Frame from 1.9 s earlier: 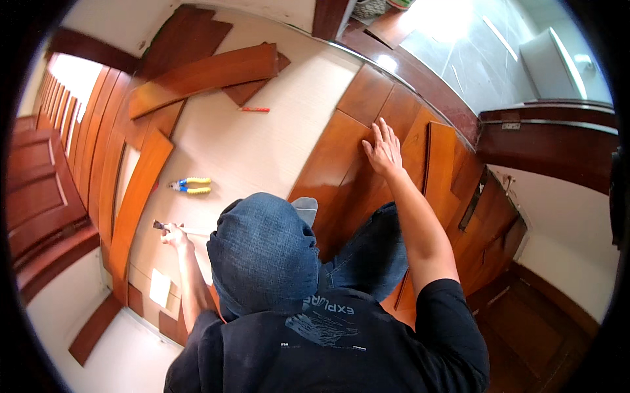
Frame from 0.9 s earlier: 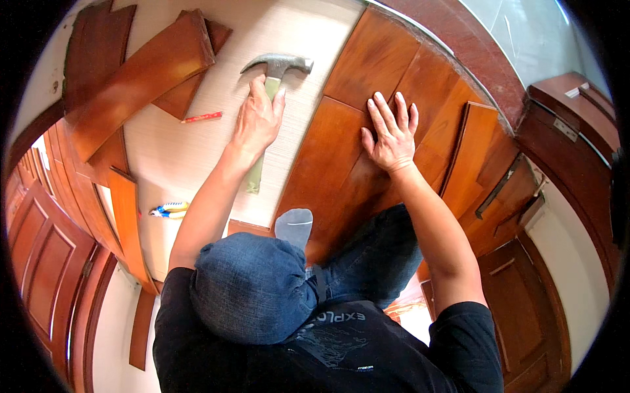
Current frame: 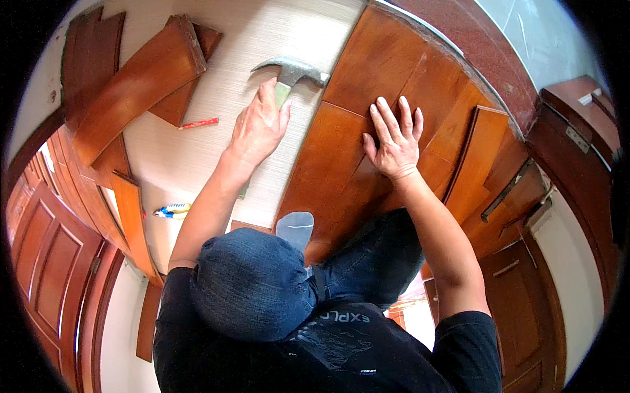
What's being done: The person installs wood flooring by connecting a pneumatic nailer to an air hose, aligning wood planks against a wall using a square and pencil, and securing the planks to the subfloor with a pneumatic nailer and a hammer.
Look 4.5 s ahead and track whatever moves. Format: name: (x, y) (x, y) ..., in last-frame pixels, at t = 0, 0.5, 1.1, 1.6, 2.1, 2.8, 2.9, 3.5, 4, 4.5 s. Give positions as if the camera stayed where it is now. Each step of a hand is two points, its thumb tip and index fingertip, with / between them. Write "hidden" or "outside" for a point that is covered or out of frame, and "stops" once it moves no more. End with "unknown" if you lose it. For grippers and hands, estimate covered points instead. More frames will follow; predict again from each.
claw hammer with yellow-green handle: (281, 92) (276, 90) (283, 96) (282, 95) (240, 84) (244, 83) (242, 82) (231, 99) stops
left hand: (287, 100)/(270, 80) (286, 101)/(269, 79) (289, 105)/(274, 82) (287, 103)/(269, 82) (245, 96)/(229, 85) (240, 93)/(232, 84) (243, 95)/(239, 83) (323, 143)/(326, 108) (325, 90)/(323, 66) (323, 52)/(335, 34)

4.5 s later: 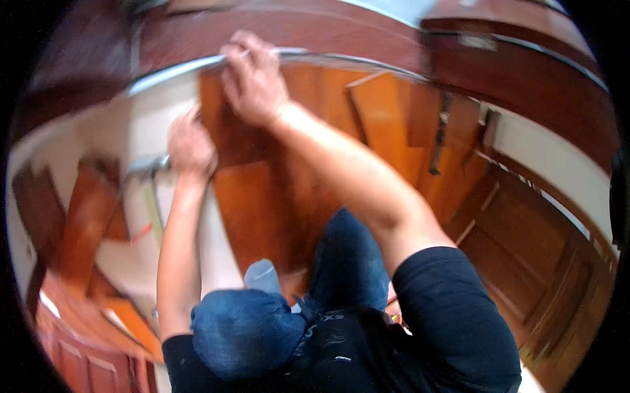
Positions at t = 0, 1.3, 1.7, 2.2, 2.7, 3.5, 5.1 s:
black metal flooring pull bar: (440, 133) (429, 129) (428, 129) (427, 128) (430, 131) (441, 182) (254, 142)
left hand: (199, 125)/(200, 104) (183, 284)/(168, 271) (182, 258)/(171, 241) (184, 260)/(174, 243) (188, 259)/(173, 242) (217, 223)/(206, 205) (257, 188)/(246, 191)
right hand: (236, 73)/(230, 52) (425, 90)/(440, 89) (427, 85)/(434, 88) (427, 85)/(434, 84) (432, 85)/(441, 85) (444, 112)/(449, 99) (233, 62)/(261, 29)

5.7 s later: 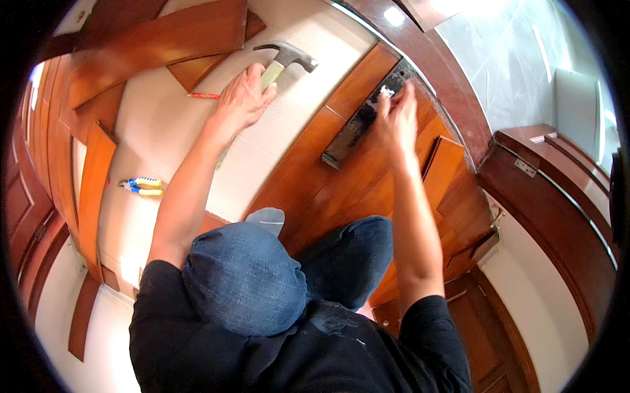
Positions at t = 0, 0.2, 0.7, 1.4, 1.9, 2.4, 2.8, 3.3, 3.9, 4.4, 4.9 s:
claw hammer with yellow-green handle: (270, 77) (344, 132) (401, 203) (366, 165) (363, 161) (371, 153) (359, 157) (383, 150) (403, 151) (407, 159) (407, 159)
black metal flooring pull bar: (364, 116) (397, 86) (356, 122) (351, 124) (347, 124) (345, 127) (353, 121) (357, 119) (370, 120) (432, 120) (484, 58)
left hand: (276, 86)/(262, 75) (343, 136)/(332, 120) (402, 83)/(391, 49) (398, 86)/(407, 54) (408, 88)/(410, 60) (407, 87)/(408, 59) (404, 89)/(407, 69) (403, 85)/(401, 46) (392, 83)/(377, 47) (430, 89)/(417, 58) (379, 90)/(395, 73)
right hand: (381, 95)/(405, 84) (350, 146)/(350, 119) (395, 180)/(395, 171) (360, 172)/(367, 165) (357, 167)/(364, 159) (366, 162)/(372, 153) (364, 167)/(367, 161) (377, 159)/(384, 153) (395, 154)/(411, 149) (415, 171)/(404, 156) (470, 58)/(474, 73)

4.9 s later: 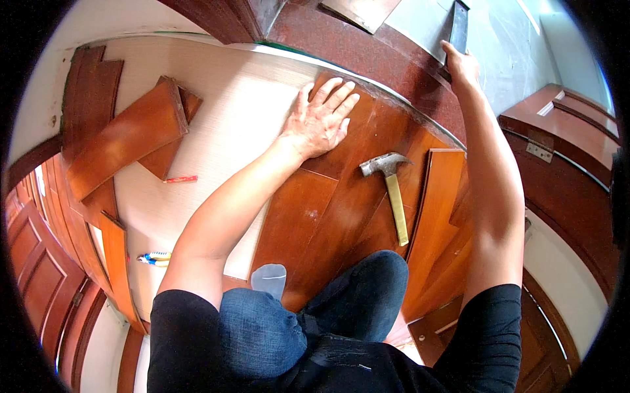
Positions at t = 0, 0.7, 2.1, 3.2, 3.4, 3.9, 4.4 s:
claw hammer with yellow-green handle: (394, 193) (394, 193) (390, 178) (400, 178) stops
black metal flooring pull bar: (457, 35) (441, 28) stops
silver pneumatic nailer with air hose: hidden hidden hidden hidden hidden (428, 344) (395, 223)
left hand: (343, 121)/(354, 95) (326, 106)/(341, 96) (237, 204)/(239, 205) (220, 236)/(223, 228) (200, 212)/(200, 198) (142, 208)/(139, 202) (151, 203)/(147, 198)
right hand: (441, 41)/(452, 56) (421, 136)/(429, 128) (375, 195)/(377, 177) (372, 304)/(372, 302) (371, 319)/(372, 318) (419, 339)/(425, 330) outside/(419, 139)

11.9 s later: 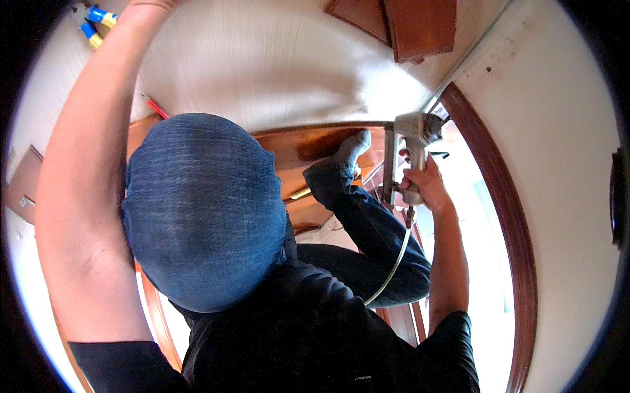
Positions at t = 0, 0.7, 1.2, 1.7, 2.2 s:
silver pneumatic nailer with air hose: (411, 152) (414, 261) (414, 274) (423, 261) (418, 242)
left hand: outside outside outside outside (294, 279)/(351, 260)
right hand: (407, 172)/(405, 153) (417, 288)/(415, 266) (416, 305)/(405, 302) (432, 293)/(418, 289) (427, 252)/(414, 246)

